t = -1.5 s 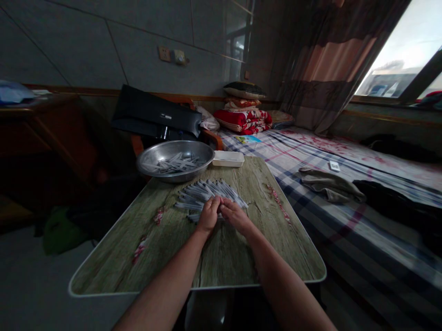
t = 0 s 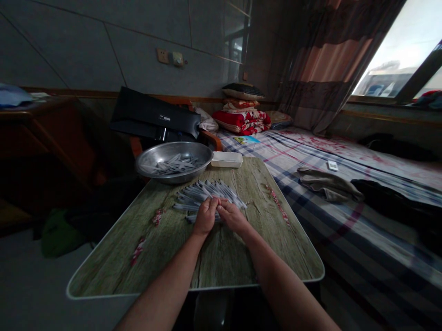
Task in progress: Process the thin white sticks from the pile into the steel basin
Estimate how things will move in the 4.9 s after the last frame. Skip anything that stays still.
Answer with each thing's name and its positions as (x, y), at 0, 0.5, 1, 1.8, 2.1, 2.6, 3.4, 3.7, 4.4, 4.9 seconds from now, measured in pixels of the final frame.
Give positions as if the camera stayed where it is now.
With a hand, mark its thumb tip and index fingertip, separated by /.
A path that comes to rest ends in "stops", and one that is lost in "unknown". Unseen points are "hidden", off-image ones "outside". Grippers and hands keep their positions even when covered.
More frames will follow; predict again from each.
thin white stick: (218, 204) (213, 202) (208, 221) (216, 201) (216, 200) (216, 199) (207, 198) (210, 199) (215, 203) (205, 205)
left hand: (219, 196)/(219, 205) (207, 193)/(209, 199) (222, 209)/(225, 203) (216, 197)/(217, 198) (214, 196)/(215, 198) (207, 193)/(209, 197) (199, 191)/(203, 197) (200, 192)/(203, 197) (215, 196)/(214, 198) (202, 194)/(203, 196)
right hand: (215, 206)/(212, 211) (221, 203)/(218, 205) (230, 194)/(233, 204) (227, 195)/(231, 206) (226, 196)/(228, 207) (225, 201)/(226, 200) (227, 203)/(231, 204) (224, 202)/(227, 201) (219, 206)/(220, 204) (220, 209)/(215, 211)

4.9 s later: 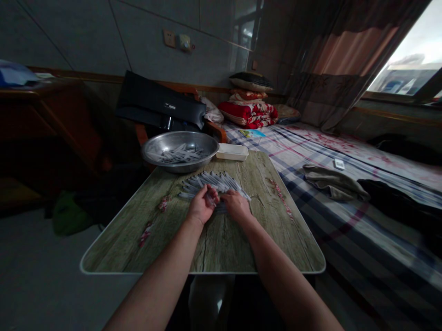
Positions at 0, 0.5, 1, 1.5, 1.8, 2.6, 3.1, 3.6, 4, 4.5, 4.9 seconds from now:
thin white stick: (211, 196) (212, 198) (218, 199) (218, 198) (219, 202) hidden hidden hidden hidden hidden hidden
thin white stick: hidden hidden hidden hidden hidden hidden hidden (220, 214) (228, 192) stops
left hand: (208, 185)/(209, 187) (210, 189)/(212, 188) (217, 191)/(222, 189) (221, 193)/(225, 190) (224, 196)/(226, 192) (177, 120)/(184, 128) (213, 214)/(215, 216) (212, 219)/(215, 219) (232, 195)/(234, 190) (225, 190)/(224, 188) (225, 183)/(229, 189)
right hand: (224, 200)/(220, 202) (225, 200)/(222, 200) (229, 196)/(227, 188) (223, 195)/(219, 186) (241, 188)/(238, 181) (241, 190)/(240, 184) (240, 190)/(238, 184) (235, 190)/(233, 185) (241, 185)/(232, 187) (230, 192)/(224, 190) (225, 193)/(218, 188)

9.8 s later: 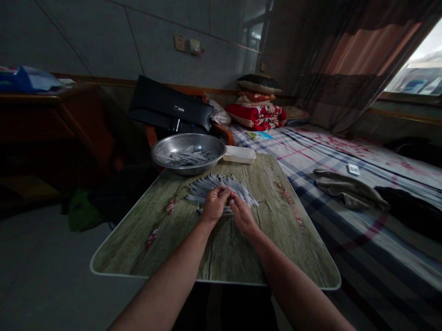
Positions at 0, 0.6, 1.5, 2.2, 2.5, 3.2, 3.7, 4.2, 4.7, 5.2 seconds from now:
thin white stick: (228, 192) (225, 200) (226, 192) (229, 194) (230, 193) (229, 194) (229, 194) (223, 193) (214, 186) (226, 203)
left hand: (231, 189)/(230, 193) (226, 187)/(225, 189) (235, 194)/(235, 191) (227, 186)/(227, 190) (228, 187)/(226, 190) (226, 186)/(225, 190) (227, 186)/(225, 190) (220, 184)/(221, 188) (223, 186)/(220, 187) (224, 191)/(228, 189)
right hand: (229, 201)/(223, 190) (244, 190)/(241, 194) (243, 188)/(246, 200) (237, 193)/(239, 200) (240, 191)/(240, 201) (238, 194)/(237, 197) (239, 190)/(237, 200) (234, 200)/(235, 202) (239, 194)/(241, 199) (248, 198)/(250, 191)

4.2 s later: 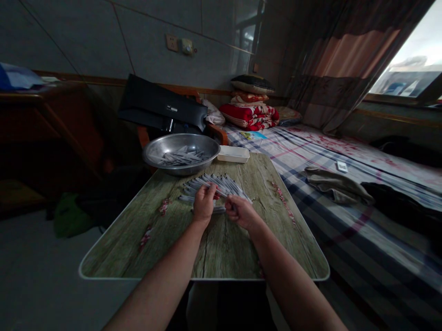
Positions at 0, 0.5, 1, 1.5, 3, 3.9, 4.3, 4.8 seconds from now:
thin white stick: (218, 192) (208, 185) (221, 202) (224, 204) hidden hidden hidden hidden
thin white stick: hidden hidden hidden hidden hidden (211, 210) (213, 209) (222, 198)
left hand: (214, 183)/(215, 188) (217, 185)/(215, 186) (218, 190)/(223, 189) (228, 195)/(230, 192) (184, 138)/(188, 143) (191, 193)/(196, 189) (194, 193)/(199, 190) (212, 196)/(214, 192)
right hand: (228, 198)/(230, 201) (233, 193)/(235, 198) (242, 197)/(244, 189) (229, 201)/(225, 190) (243, 195)/(242, 185) (224, 214)/(222, 212) (227, 215)/(221, 213) (225, 201)/(225, 203)

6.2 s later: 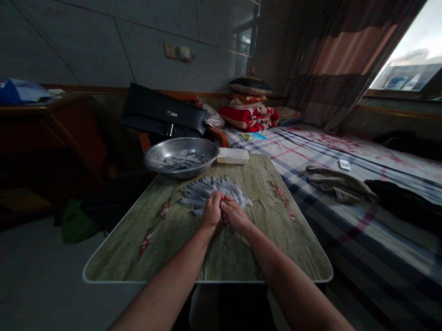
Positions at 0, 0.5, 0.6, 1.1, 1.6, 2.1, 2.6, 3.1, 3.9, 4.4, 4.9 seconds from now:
left hand: (219, 190)/(221, 200) (225, 194)/(227, 196) (225, 193)/(224, 197) (223, 193)/(223, 195) (225, 192)/(227, 195) (224, 193)/(225, 197) (224, 193)/(224, 197) (219, 189)/(219, 193) (223, 199)/(228, 198) (227, 196)/(228, 193) (220, 190)/(220, 191)
right hand: (217, 200)/(222, 209) (224, 200)/(225, 208) (222, 200)/(224, 207) (220, 200)/(220, 202) (223, 200)/(224, 207) (222, 201)/(224, 205) (222, 202)/(224, 206) (224, 200)/(222, 206) (233, 190)/(237, 203) (238, 187)/(240, 202) (231, 194)/(233, 202)

